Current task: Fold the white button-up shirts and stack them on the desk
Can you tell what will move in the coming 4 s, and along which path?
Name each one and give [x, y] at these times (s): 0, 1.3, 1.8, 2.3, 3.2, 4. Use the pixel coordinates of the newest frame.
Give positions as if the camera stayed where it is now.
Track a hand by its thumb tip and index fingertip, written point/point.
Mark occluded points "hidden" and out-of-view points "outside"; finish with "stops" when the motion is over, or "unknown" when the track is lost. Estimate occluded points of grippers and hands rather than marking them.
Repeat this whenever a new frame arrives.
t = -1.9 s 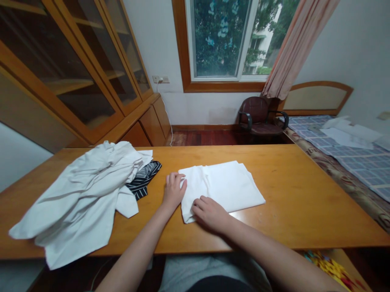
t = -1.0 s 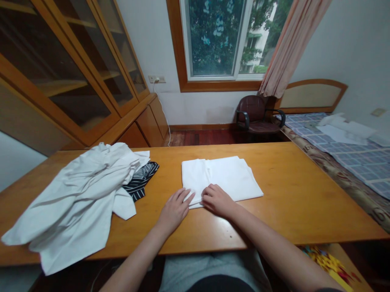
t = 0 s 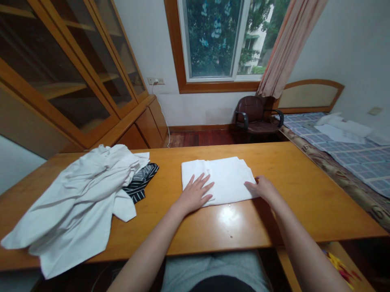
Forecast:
white button-up shirt: [219, 180] [196, 179] [200, 184] [201, 185] [203, 186] [198, 180]
left hand: [210, 196]/[213, 184] [180, 171]/[179, 168] [190, 169]/[183, 162] unknown
right hand: [247, 182]/[254, 180] [182, 205]/[174, 199] [222, 196]/[216, 191] [226, 197]/[219, 193] [210, 184]/[208, 173] [206, 179]/[199, 174]

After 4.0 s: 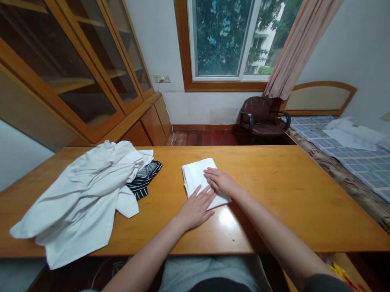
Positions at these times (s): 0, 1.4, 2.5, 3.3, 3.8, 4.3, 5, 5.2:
white button-up shirt: [202, 180] [204, 187] [206, 194] [206, 188] [204, 189] [204, 187] [202, 191] [199, 187]
left hand: [215, 212]/[218, 195] [197, 175]/[195, 165] [189, 183]/[183, 176] [194, 180]/[195, 169] [198, 182]/[197, 171] [182, 189]/[191, 180] [183, 199]/[190, 189] [188, 199]/[190, 183]
right hand: [209, 180]/[203, 174] [210, 186]/[207, 174] [217, 184]/[215, 186] [224, 178]/[221, 171] [205, 182]/[207, 170] [225, 185]/[218, 177] [217, 196]/[208, 191] [217, 188]/[210, 184]

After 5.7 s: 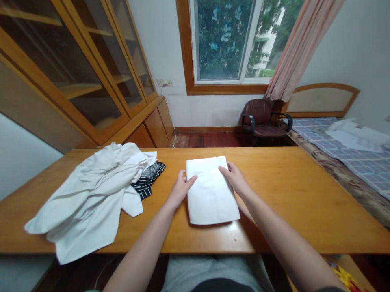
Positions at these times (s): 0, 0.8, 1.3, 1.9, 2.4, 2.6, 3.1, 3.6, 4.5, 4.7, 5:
white button-up shirt: [210, 191] [207, 194] [209, 192] [209, 195] [213, 188] [213, 187] [210, 189] [212, 188] [273, 178] [282, 176] [285, 177]
left hand: [196, 176]/[191, 171] [203, 180]/[202, 171] [187, 189]/[195, 180] [189, 194]/[196, 188] unknown
right hand: [220, 167]/[219, 163] [210, 183]/[212, 173] [227, 184]/[220, 176] [223, 191]/[217, 187] [223, 173]/[223, 173] [226, 177]/[226, 169] [214, 181]/[215, 171] [199, 185]/[200, 171] [250, 177]/[247, 166] [260, 178]/[256, 167] [261, 178]/[259, 168]

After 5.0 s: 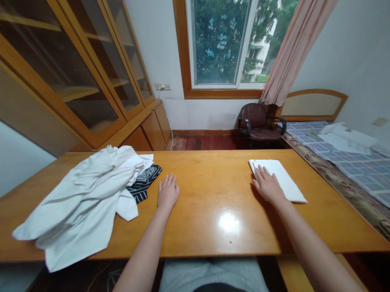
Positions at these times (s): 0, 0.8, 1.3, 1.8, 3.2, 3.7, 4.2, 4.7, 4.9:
white button-up shirt: [98, 178] [98, 178] [98, 178] [98, 178] [97, 179] [98, 176] [91, 144] [181, 180] [194, 193]
right hand: [256, 180]/[254, 170] [259, 183]/[258, 174] [257, 185]/[257, 177] [256, 186]/[257, 177] [230, 190]/[227, 183] [229, 190]/[227, 183] [229, 190]/[227, 183] [229, 190]/[227, 181] [228, 193]/[224, 182]

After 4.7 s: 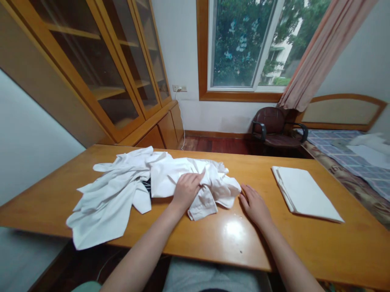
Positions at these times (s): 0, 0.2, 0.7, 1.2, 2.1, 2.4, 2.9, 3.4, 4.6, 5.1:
white button-up shirt: [195, 180] [205, 194] [214, 198] [223, 198] [212, 214] [216, 218] [216, 218] [206, 214] [205, 215] [210, 216]
left hand: [199, 184]/[205, 175] [210, 204]/[217, 191] [181, 189]/[180, 179] [176, 190]/[170, 178] [184, 176]/[179, 169] [188, 174]/[186, 168] [188, 167]/[187, 161] [169, 165]/[167, 160] [162, 200]/[152, 192] [184, 201]/[179, 185]
right hand: [242, 196]/[240, 187] [241, 199]/[237, 186] [266, 192]/[263, 189] [299, 189]/[289, 181] [225, 219]/[216, 209] [233, 186]/[231, 182] [234, 182]/[232, 175] [283, 177]/[281, 173] [265, 189]/[270, 183] [246, 182]/[248, 173]

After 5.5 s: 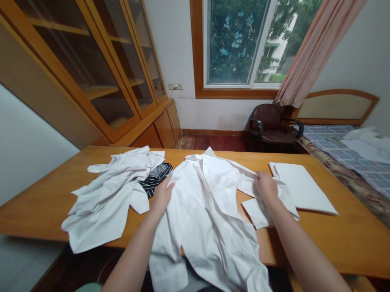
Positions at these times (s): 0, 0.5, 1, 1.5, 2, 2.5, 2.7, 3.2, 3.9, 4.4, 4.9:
white button-up shirt: [210, 211] [216, 208] [219, 206] [208, 206] [204, 207] [209, 206] [210, 208] [214, 213] [214, 214] [214, 224] [215, 219]
left hand: [173, 183]/[174, 178] [158, 157]/[160, 156] [206, 227]/[210, 211] [181, 203]/[194, 193] [187, 198]/[189, 190] [191, 214]/[196, 196] [195, 218]/[199, 203] [202, 230]/[198, 236] [189, 195]/[191, 184] [186, 205]/[187, 203] [210, 175]/[213, 175]
right hand: [258, 175]/[255, 175] [282, 157]/[283, 158] [243, 200]/[241, 190] [224, 203]/[221, 189] [235, 198]/[229, 200] [236, 195]/[231, 190] [229, 206]/[227, 200] [234, 220]/[237, 225] [237, 190]/[230, 185] [234, 196]/[235, 203] [219, 176]/[214, 173]

